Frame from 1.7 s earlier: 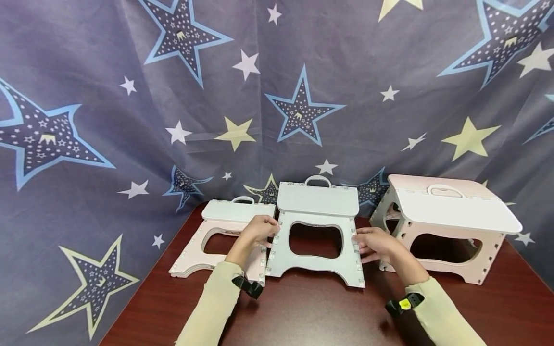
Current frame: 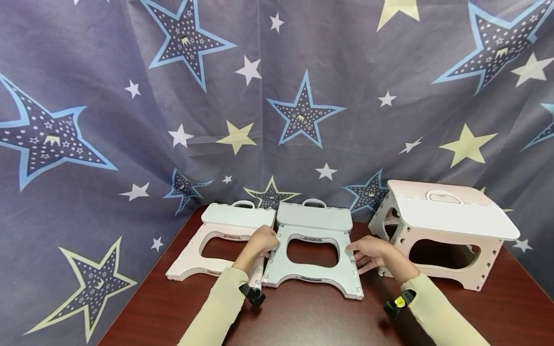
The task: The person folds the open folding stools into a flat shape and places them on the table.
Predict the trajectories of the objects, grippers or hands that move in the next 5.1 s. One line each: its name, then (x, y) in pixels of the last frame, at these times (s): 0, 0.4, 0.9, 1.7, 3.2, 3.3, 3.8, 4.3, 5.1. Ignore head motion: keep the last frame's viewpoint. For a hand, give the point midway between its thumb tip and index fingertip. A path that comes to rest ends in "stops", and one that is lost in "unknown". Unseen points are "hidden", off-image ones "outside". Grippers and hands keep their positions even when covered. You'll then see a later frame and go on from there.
left hand: (267, 243) (264, 241) (265, 241) (271, 246) (273, 240) (276, 237) (299, 200) (347, 200) (380, 220)
right hand: (340, 250) (339, 249) (339, 250) (338, 251) (337, 246) (337, 241) (358, 197) (454, 178) (506, 205)

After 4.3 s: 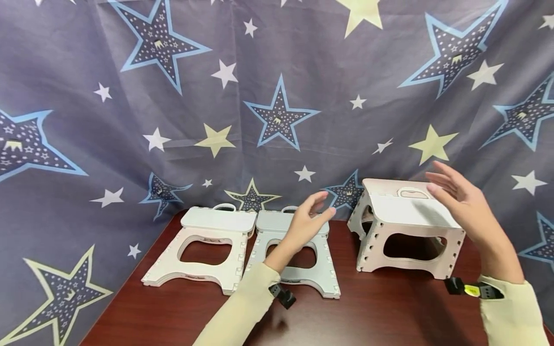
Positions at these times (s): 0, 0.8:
left hand: (323, 200) (355, 218)
right hand: (419, 175) (467, 200)

